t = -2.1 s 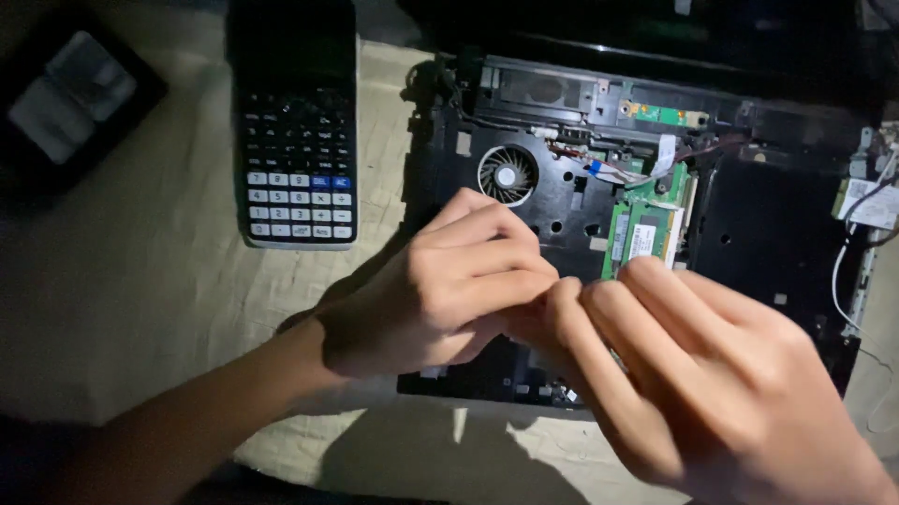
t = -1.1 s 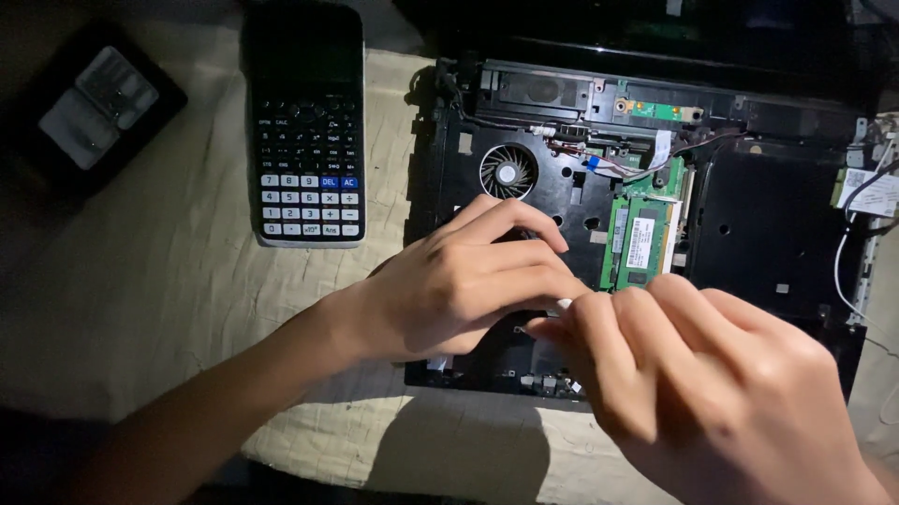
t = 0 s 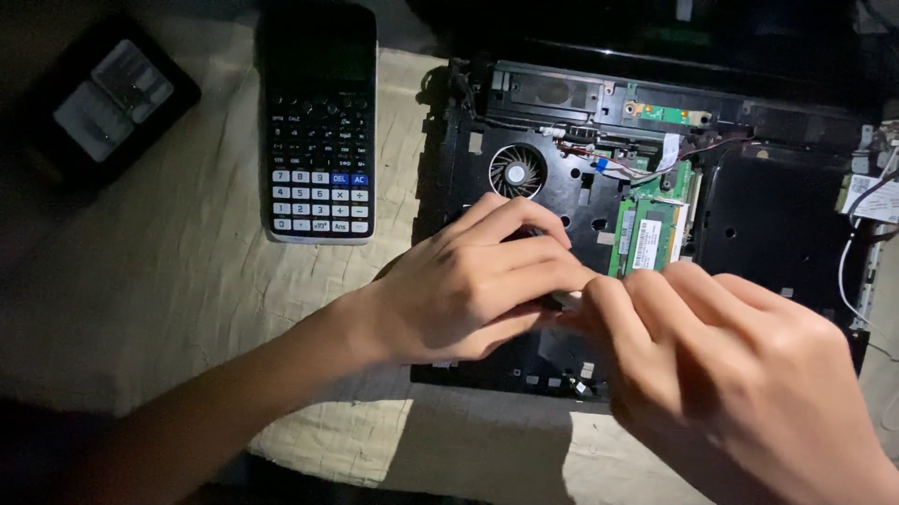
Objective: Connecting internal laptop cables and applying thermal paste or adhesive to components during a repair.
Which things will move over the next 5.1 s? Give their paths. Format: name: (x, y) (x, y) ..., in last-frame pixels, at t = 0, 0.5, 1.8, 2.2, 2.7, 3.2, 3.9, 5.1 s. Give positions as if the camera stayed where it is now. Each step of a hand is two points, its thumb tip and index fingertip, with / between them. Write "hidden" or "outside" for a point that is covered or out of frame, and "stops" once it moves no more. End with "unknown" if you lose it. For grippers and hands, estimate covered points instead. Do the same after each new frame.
left hand: (556, 314)/(587, 285) (556, 299)/(569, 293) (523, 287)/(568, 286) (553, 309)/(587, 273) (545, 300)/(563, 294) (550, 312)/(560, 287) (538, 293)/(565, 282) (543, 304)/(565, 298)
right hand: (609, 310)/(606, 271) (594, 339)/(572, 293) (617, 333)/(582, 281) (597, 311)/(593, 262) (606, 353)/(571, 292) (577, 314)/(584, 305) (614, 327)/(582, 285) (570, 312)/(596, 354)

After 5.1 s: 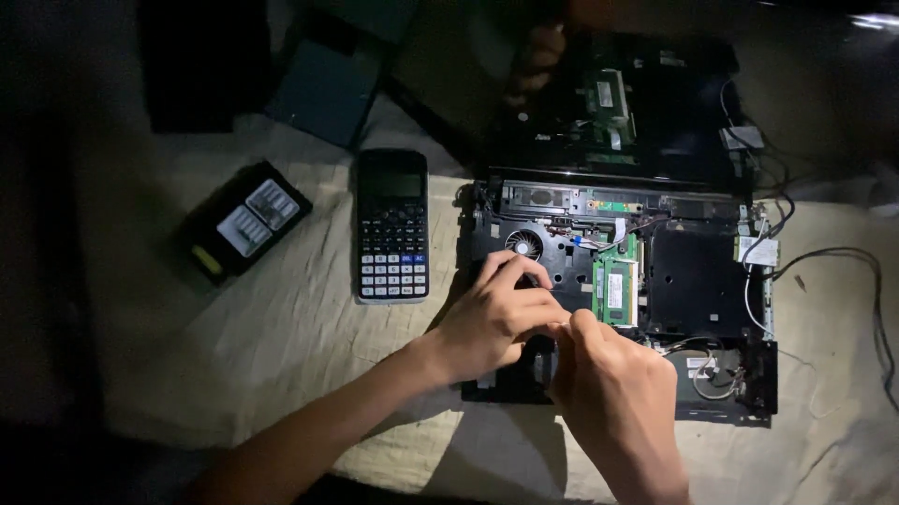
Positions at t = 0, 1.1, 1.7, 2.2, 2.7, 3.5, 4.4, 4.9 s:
white pen-shaped tool: (565, 325) (503, 240) (528, 255) (529, 220) (525, 218) (548, 268) (560, 290) (550, 258)
left hand: (543, 330)/(557, 323) (521, 261)/(535, 266) (536, 272)/(545, 262) (537, 233)/(552, 221) (537, 227)/(545, 219) (558, 286)/(573, 273) (570, 310)/(579, 297) (545, 277)/(568, 242)
right hand: (560, 331)/(581, 356) outside outside (823, 143)/outside unknown

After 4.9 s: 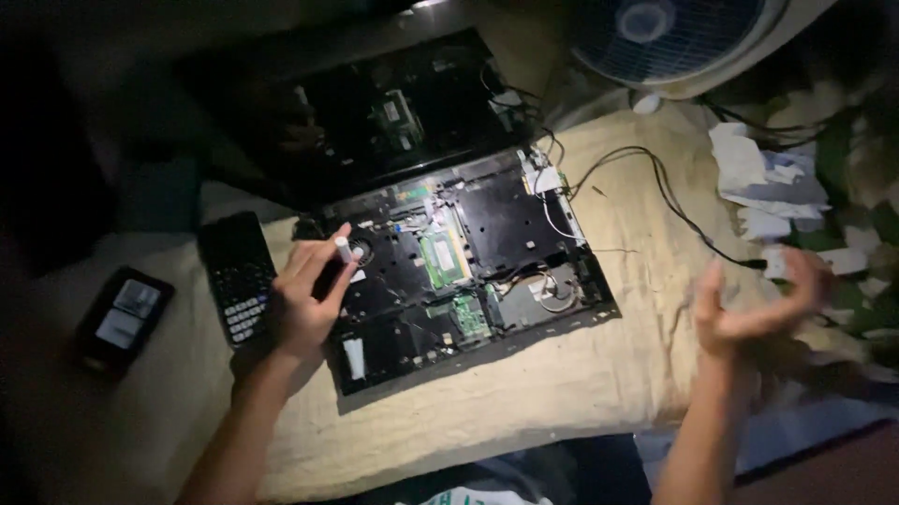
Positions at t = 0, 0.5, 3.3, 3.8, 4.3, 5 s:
white pen-shaped tool: (344, 251) (350, 285) hidden hidden hidden (314, 250)
left hand: (353, 268)/(347, 234) (332, 302)/(331, 286) (235, 212)/(245, 178) unknown
right hand: (725, 263)/(785, 251) (875, 345)/(888, 367) unknown

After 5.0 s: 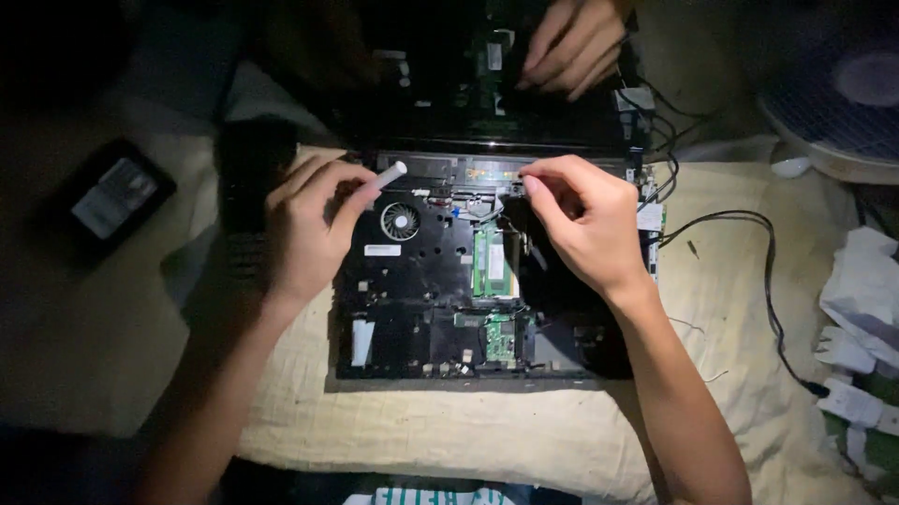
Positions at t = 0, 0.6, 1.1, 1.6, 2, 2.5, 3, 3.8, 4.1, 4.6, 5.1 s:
white pen-shaped tool: (384, 180) (585, 179) (575, 186) (629, 169) (702, 166) (551, 218) (535, 220) (536, 222) (535, 219) (536, 220) (544, 265)
left hand: (385, 188)/(377, 181) (474, 194)/(478, 179) (400, 165)/(410, 152) (403, 166)/(413, 155) (403, 167)/(412, 155) (399, 168)/(408, 157) (398, 168)/(408, 160) stops
right hand: (525, 186)/(518, 177) (575, 166)/(561, 177) (561, 184)/(575, 170) (641, 157)/(633, 156) (696, 161)/(725, 138) (529, 216)/(541, 210) (533, 227)/(537, 210) (524, 223)/(530, 207) (526, 226)/(532, 213) (523, 227)/(525, 200) (529, 271)/(528, 248)

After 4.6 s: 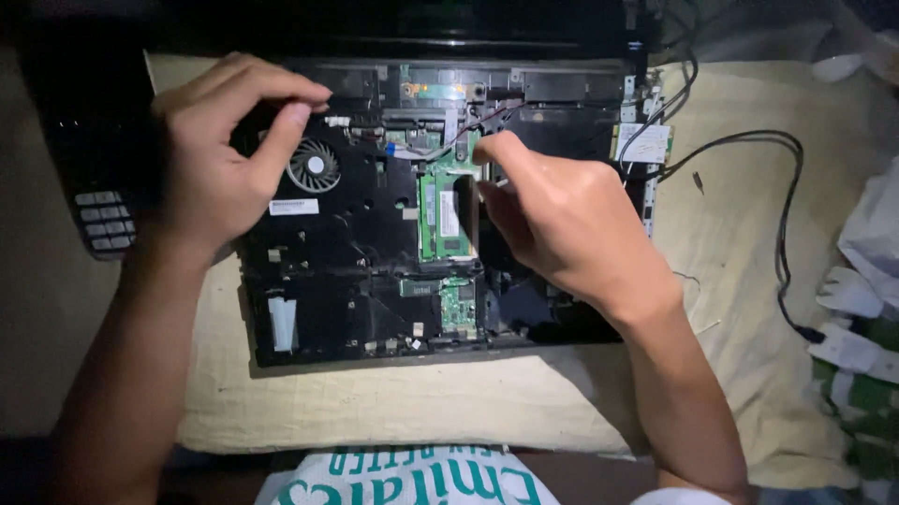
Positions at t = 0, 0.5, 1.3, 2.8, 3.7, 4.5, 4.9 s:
white pen-shaped tool: (506, 187) (517, 239) (520, 232) (530, 192) (536, 195) (528, 193) (527, 194)
right hand: (489, 193)/(490, 161) (498, 245)/(496, 220) (496, 237)/(502, 204) (504, 181)/(527, 170) (511, 184)/(535, 170) (502, 184)/(527, 163) (502, 185)/(526, 166)

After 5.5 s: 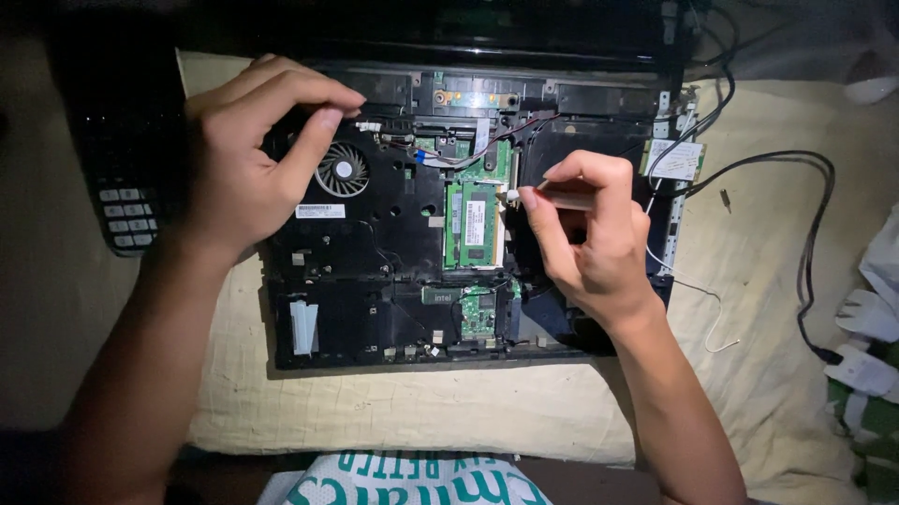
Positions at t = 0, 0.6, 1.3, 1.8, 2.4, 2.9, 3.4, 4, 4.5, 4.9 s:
right hand: (531, 189)/(561, 168) (527, 187)/(558, 166) (529, 192)/(559, 175) (528, 194)/(558, 175) (527, 197)/(557, 176) (525, 198)/(553, 182) (525, 203)/(552, 186) stops

